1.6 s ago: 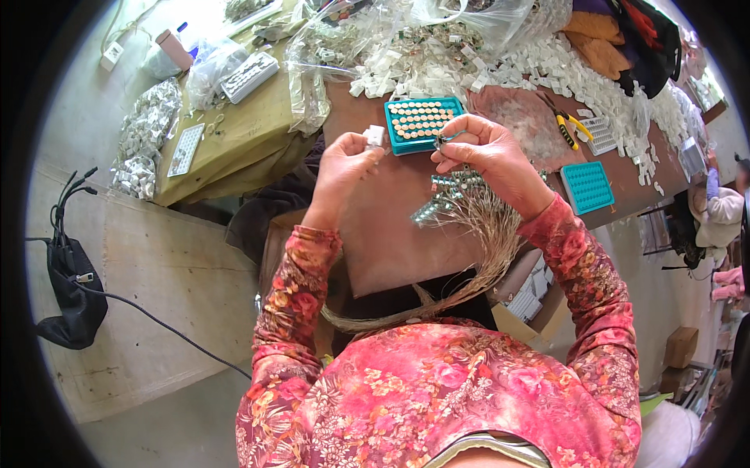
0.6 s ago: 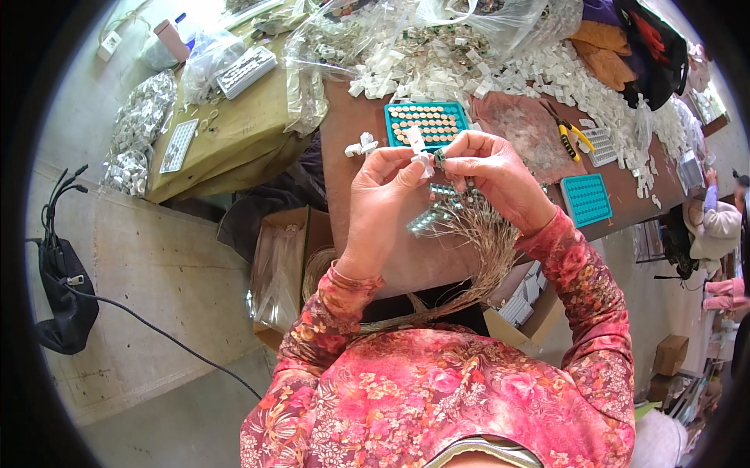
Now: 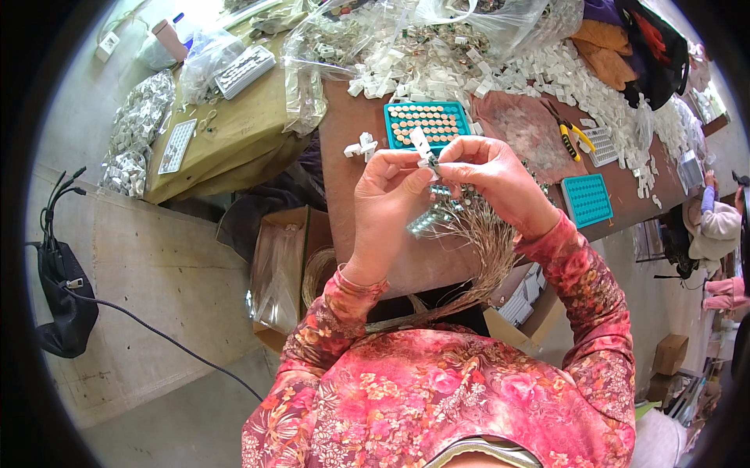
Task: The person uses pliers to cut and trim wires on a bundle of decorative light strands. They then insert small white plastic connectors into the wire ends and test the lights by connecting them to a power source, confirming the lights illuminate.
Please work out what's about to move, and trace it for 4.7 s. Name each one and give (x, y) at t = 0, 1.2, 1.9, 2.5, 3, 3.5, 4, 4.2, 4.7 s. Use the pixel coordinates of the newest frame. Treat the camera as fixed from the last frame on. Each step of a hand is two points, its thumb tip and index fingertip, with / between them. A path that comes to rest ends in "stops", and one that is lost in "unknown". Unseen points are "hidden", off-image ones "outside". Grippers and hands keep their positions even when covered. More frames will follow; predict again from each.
white plastic battery case: (424, 150) (417, 157) (421, 161) (424, 162) (421, 148) (423, 149) (427, 149) (437, 152) (440, 153)
left hand: (424, 170)/(415, 157) (425, 174)/(412, 165) (423, 178)/(411, 171) (410, 168)/(415, 167) (410, 153)/(415, 149) (410, 157)/(413, 151) (417, 160)/(417, 152) (428, 162)/(426, 155) (430, 160)/(430, 158)
right hand: (445, 169)/(440, 171) (441, 185)/(442, 181) (446, 188)/(452, 182) (438, 196)/(450, 187) (462, 116)/(457, 111) (456, 111)/(452, 104) (453, 116)/(452, 108) (452, 159)/(451, 153) (456, 166)/(446, 154)

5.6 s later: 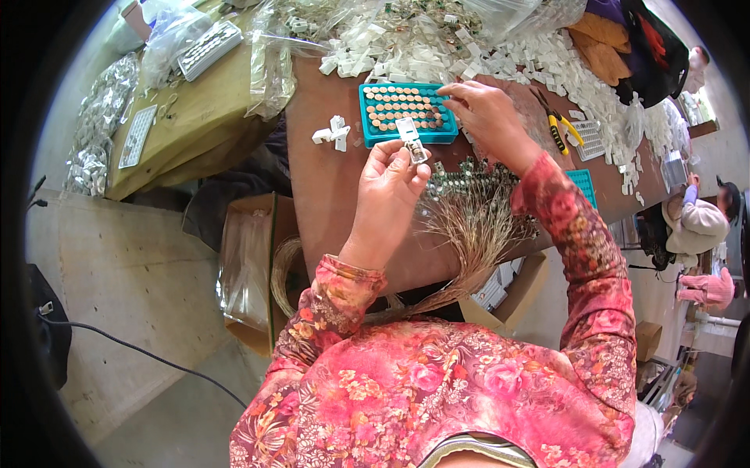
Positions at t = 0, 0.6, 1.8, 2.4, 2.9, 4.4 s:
white plastic battery case: (411, 140) (425, 145) (421, 143) (424, 164) (435, 160) (400, 190)
left hand: (399, 150)/(403, 141) (412, 156)/(413, 145) (407, 152)/(412, 144) (404, 152)/(423, 146) (425, 165)/(431, 153) (380, 195)/(383, 181)
right hand: (446, 101)/(440, 88) (438, 144)/(439, 135) (441, 164)/(429, 139) (434, 175)/(426, 152) (442, 171)/(437, 153) (369, 140)/(367, 137)

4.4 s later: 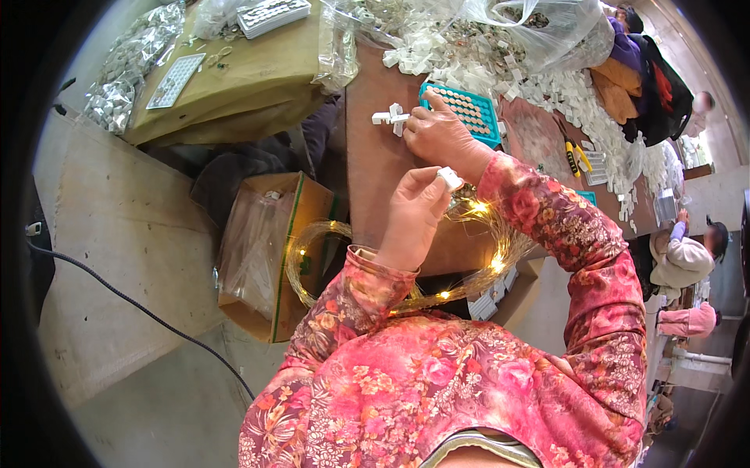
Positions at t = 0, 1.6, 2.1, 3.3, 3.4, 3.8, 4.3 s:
white plastic battery case: (450, 179) (458, 174) (484, 177) (492, 186) (493, 188) (489, 185) (446, 196)
left hand: (432, 180)/(435, 169) (438, 171)/(447, 159) (468, 171)/(477, 160) (477, 178)/(485, 168) (478, 180)/(488, 170) (474, 177)/(482, 168) (433, 196)/(436, 169)
right hand: (418, 134)/(414, 131) (483, 165)/(478, 158) (506, 171)/(500, 154) (509, 185)/(514, 179) (507, 187)/(513, 181) (505, 184)/(506, 179) (526, 172)/(521, 148)

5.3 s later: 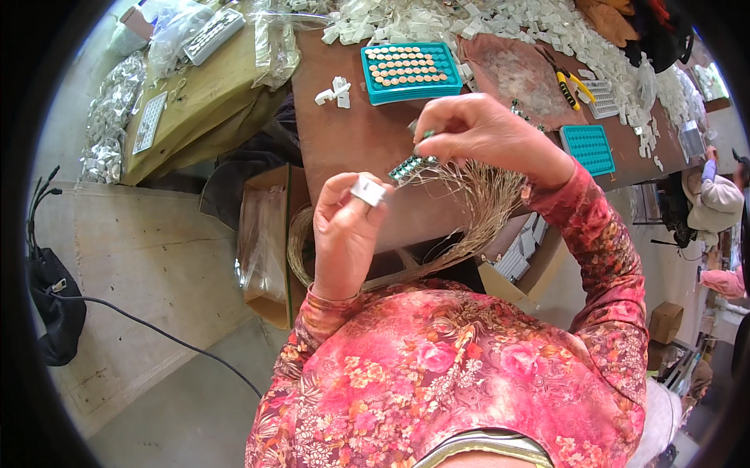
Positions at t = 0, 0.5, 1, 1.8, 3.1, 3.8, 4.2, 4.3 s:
white plastic battery case: (368, 190) (337, 210) (377, 283) (405, 276) hidden hidden hidden hidden
white plastic battery case: (328, 95) (328, 95) (328, 95) (328, 95) (405, 135) (416, 138) stops
bundle of copper wire light strands: (490, 191) (487, 180) (488, 181) (479, 189) (480, 214) stops
left hand: (357, 206)/(354, 175) (327, 219)/(324, 197) (375, 287)/(379, 274) (393, 285)/(400, 265) (399, 146)/(401, 136) (424, 161)/(409, 146) (427, 166)/(412, 149) (429, 167)/(412, 150)
right hand: (418, 149)/(421, 147) (481, 121)/(476, 117) (499, 115)/(490, 109) (459, 142)/(447, 129) (452, 143)/(445, 140) (441, 152)/(439, 150) (443, 156)/(444, 160) (437, 161)/(438, 158)

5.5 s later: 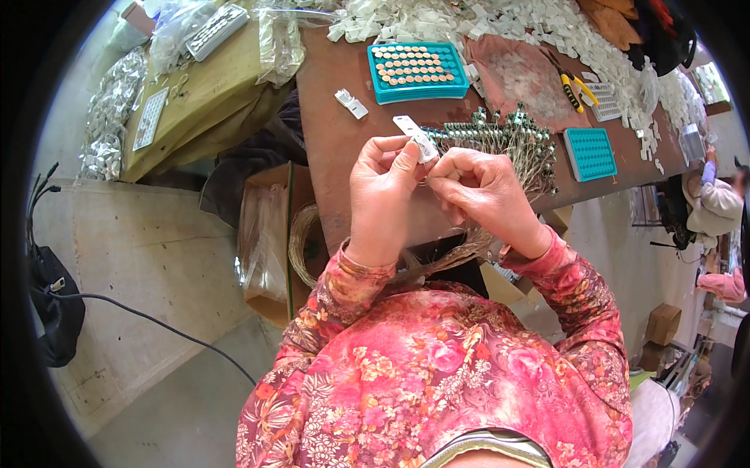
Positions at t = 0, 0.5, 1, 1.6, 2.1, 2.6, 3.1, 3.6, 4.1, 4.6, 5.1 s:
white plastic battery case: (416, 139) (411, 137) (418, 135) (417, 110) (421, 112) (424, 113) (422, 113) (425, 112) (433, 116) (434, 118) (427, 118)
left hand: (414, 147)/(409, 143) (420, 155)/(404, 148) (406, 145)/(411, 137) (408, 120)/(412, 115) (410, 125)/(414, 120) (413, 127)/(416, 120) (412, 126)/(415, 119) (420, 127)/(420, 122) (425, 131)/(429, 126) (424, 131)/(430, 125) (416, 126)/(420, 122)
right hand: (434, 183)/(432, 186) (440, 172)/(442, 171) (437, 173)/(438, 169) (452, 69)/(452, 65) (456, 68)/(454, 60) (452, 77)/(449, 69) (448, 75)/(443, 67) (440, 127)/(442, 121) (447, 133)/(448, 131) (446, 129)/(443, 120) (448, 77)/(446, 68)

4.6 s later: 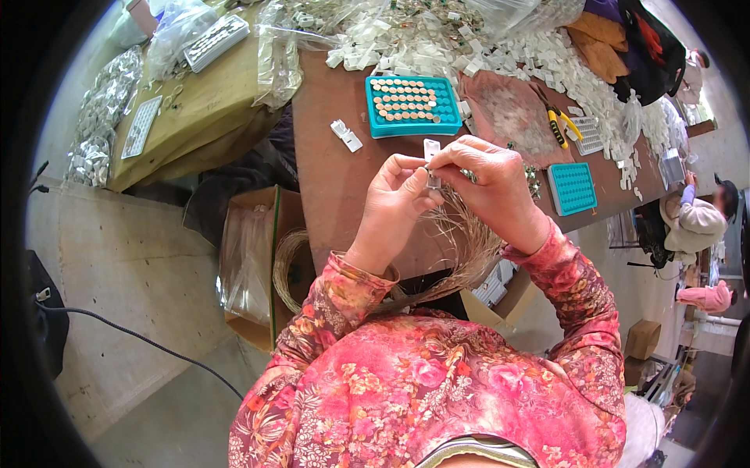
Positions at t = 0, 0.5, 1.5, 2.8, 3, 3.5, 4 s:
white plastic battery case: (432, 161) (424, 159) (423, 160) (432, 185) stops
left hand: (419, 170)/(424, 164) (411, 165)/(414, 159) (410, 165)/(411, 162) (417, 168)/(430, 169) (424, 173)/(434, 165) (434, 182)/(442, 179) (416, 179)/(431, 165)
right hand: (441, 170)/(438, 161) (442, 114)/(441, 104) (442, 177)/(437, 168) (439, 194)/(427, 170) (443, 190)/(437, 166) (445, 196)/(441, 173) (448, 194)/(445, 167)

